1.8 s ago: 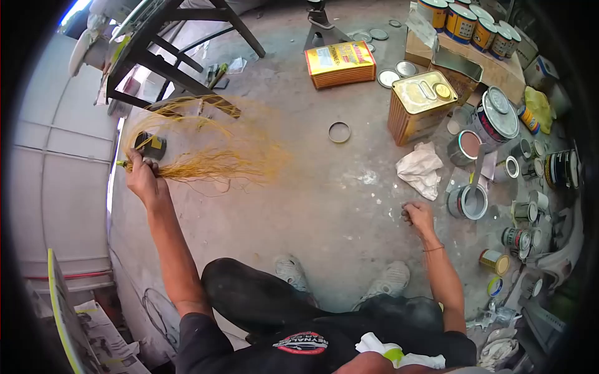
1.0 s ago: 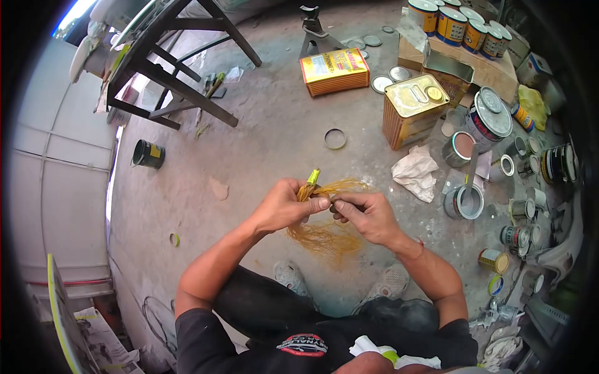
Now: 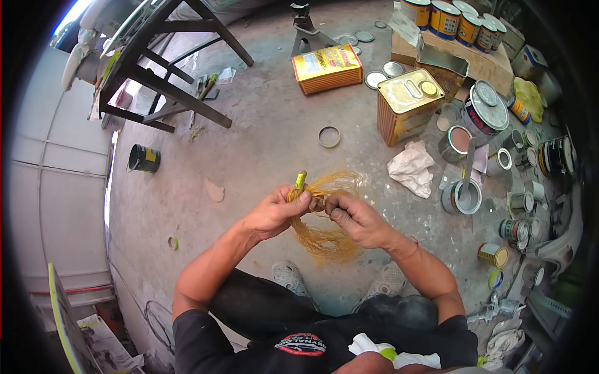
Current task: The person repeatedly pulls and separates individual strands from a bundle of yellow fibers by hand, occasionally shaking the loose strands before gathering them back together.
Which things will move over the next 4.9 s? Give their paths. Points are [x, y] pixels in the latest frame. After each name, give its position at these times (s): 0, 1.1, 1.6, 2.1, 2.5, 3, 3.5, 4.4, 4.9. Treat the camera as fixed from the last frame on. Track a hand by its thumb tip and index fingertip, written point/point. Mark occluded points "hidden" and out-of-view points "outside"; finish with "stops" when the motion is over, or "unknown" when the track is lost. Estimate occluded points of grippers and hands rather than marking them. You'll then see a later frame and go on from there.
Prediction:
yellow fiber bundle with taped end: [307, 208] [255, 195] [228, 207] [307, 204] [255, 197] [262, 191] [303, 205] [266, 187] [310, 212]
left hand: [309, 187]/[318, 198] [266, 173]/[265, 188] [235, 191]/[240, 192] [315, 192]/[325, 205] [258, 161]/[261, 175] [279, 178]/[271, 190] [318, 201]/[314, 205] [281, 175]/[274, 187] [324, 210]/[315, 215]
right hand: [332, 214]/[330, 213] [387, 178]/[378, 179] [413, 191]/[415, 185] [319, 215]/[320, 202] [371, 208]/[367, 212] [357, 205]/[356, 195] [325, 209]/[316, 208] [363, 193]/[361, 187] [330, 213]/[323, 211]

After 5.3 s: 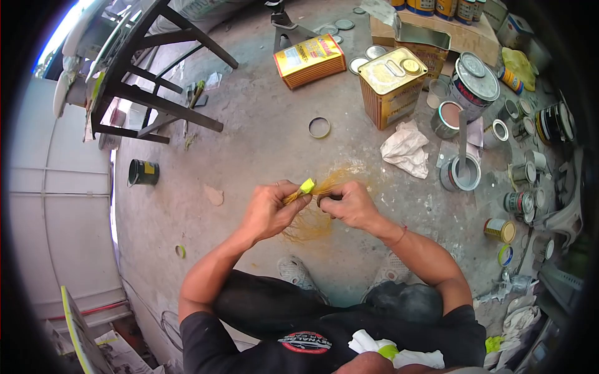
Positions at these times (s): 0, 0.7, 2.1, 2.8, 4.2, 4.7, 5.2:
yellow fiber bundle with taped end: [304, 204] [160, 192] [288, 201] [302, 206] [255, 177] [302, 195] [173, 187]
left hand: [306, 196]/[305, 194] [117, 159]/[124, 160] [282, 177]/[292, 186] [305, 198]/[309, 193] [263, 166]/[264, 175] [310, 198]/[307, 198] [147, 168]/[154, 171]
right hand: [325, 200]/[321, 199] [387, 187]/[387, 187] [318, 197]/[316, 189] [312, 200]/[312, 198] [368, 173]/[365, 165] [321, 202]/[318, 207] [400, 189]/[401, 192]

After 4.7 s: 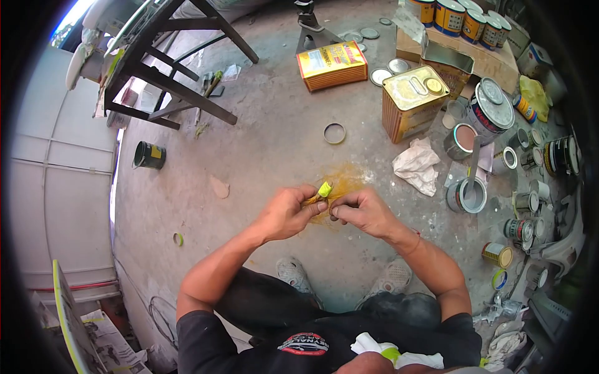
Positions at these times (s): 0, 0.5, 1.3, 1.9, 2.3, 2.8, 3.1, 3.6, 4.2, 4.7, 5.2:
yellow fiber bundle with taped end: [317, 201] [183, 176] [316, 202] [226, 167] [245, 166] [317, 203] [319, 199] [290, 182] [236, 158] [313, 190] [322, 197]
left hand: [326, 205]/[322, 205] [159, 154]/[166, 157] [325, 201]/[322, 203] [202, 130]/[209, 138] [252, 152]/[257, 157] [329, 204]/[328, 201] [330, 196]/[328, 196] [292, 157]/[297, 159] [223, 135]/[231, 138] [321, 189]/[321, 189] [330, 196]/[330, 193]
right hand: [335, 211]/[332, 215] [408, 204]/[408, 207] [333, 207]/[325, 210] [360, 198]/[354, 198] [399, 183]/[397, 178] [337, 209]/[330, 217] [336, 205]/[335, 209] [341, 207]/[340, 208] [407, 203]/[411, 200] [344, 192]/[337, 186] [340, 208]/[335, 211]

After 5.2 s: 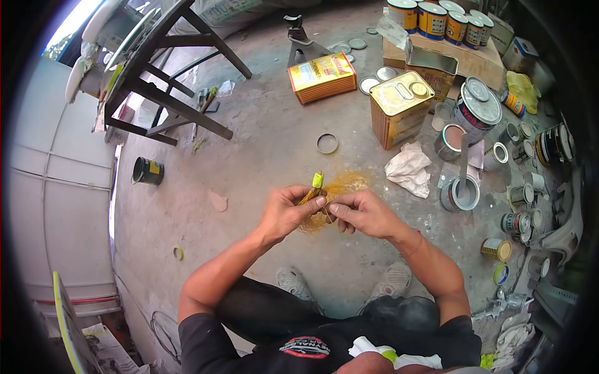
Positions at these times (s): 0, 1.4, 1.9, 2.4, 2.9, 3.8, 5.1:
yellow fiber bundle with taped end: [314, 201] [317, 208] [317, 209] [317, 207] [259, 188] [305, 225] [232, 187]
left hand: [323, 200]/[323, 197] [326, 203]/[330, 199] [323, 204]/[332, 200] [323, 202]/[328, 203] [255, 157]/[259, 158] [304, 201]/[318, 204] [214, 164]/[219, 169]
right hand: [332, 210]/[328, 214] [332, 214]/[335, 205] [335, 218]/[330, 214] [335, 210]/[335, 201] [358, 204]/[355, 200] [326, 218]/[323, 217] [346, 224]/[339, 226]

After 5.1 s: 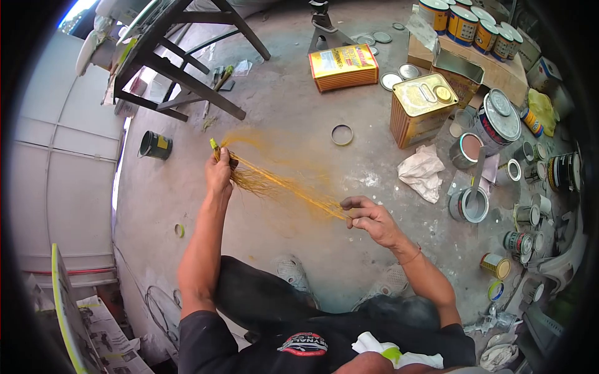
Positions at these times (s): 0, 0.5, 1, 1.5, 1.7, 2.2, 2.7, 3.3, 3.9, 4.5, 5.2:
yellow fiber bundle with taped end: [241, 172] [247, 164] [235, 175] [308, 186] [318, 193] [315, 184] [210, 167] [312, 194] [332, 204] [231, 164] [313, 193]
left hand: [225, 146]/[229, 151] [225, 135]/[231, 139] [231, 148]/[236, 154] [321, 186]/[319, 190] [329, 196]/[330, 196] [326, 181]/[326, 183] [188, 131]/[194, 137] [330, 195]/[330, 194] [341, 205]/[341, 199] [212, 128]/[218, 132] [327, 189]/[326, 192]
right hand: [356, 223]/[348, 224] [366, 227]/[362, 231] [404, 219]/[398, 209] [348, 196]/[348, 189] [339, 199]/[336, 200] [342, 192]/[336, 189] [383, 211]/[382, 210] [352, 202]/[346, 194] [352, 206]/[345, 205] [366, 202]/[359, 202] [341, 196]/[333, 189]

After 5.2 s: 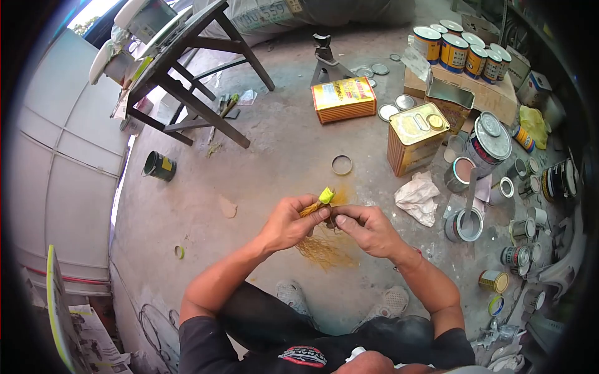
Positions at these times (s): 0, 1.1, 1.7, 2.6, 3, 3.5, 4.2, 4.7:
yellow fiber bundle with taped end: [316, 215] [201, 179] [312, 213] [177, 180] [288, 195] [328, 221] [203, 183] [319, 231]
left hand: [329, 211]/[328, 215] [171, 148]/[180, 153] [326, 207]/[320, 212] [157, 155]/[164, 157] [300, 185]/[300, 196] [339, 223]/[337, 221] [183, 153]/[191, 157] [337, 224]/[338, 226]
right hand: [342, 217]/[334, 212] [381, 241]/[382, 238] [340, 222]/[337, 213] [408, 230]/[406, 233] [357, 209]/[352, 200] [345, 230]/[338, 231] [413, 228]/[410, 228] [343, 242]/[343, 234]

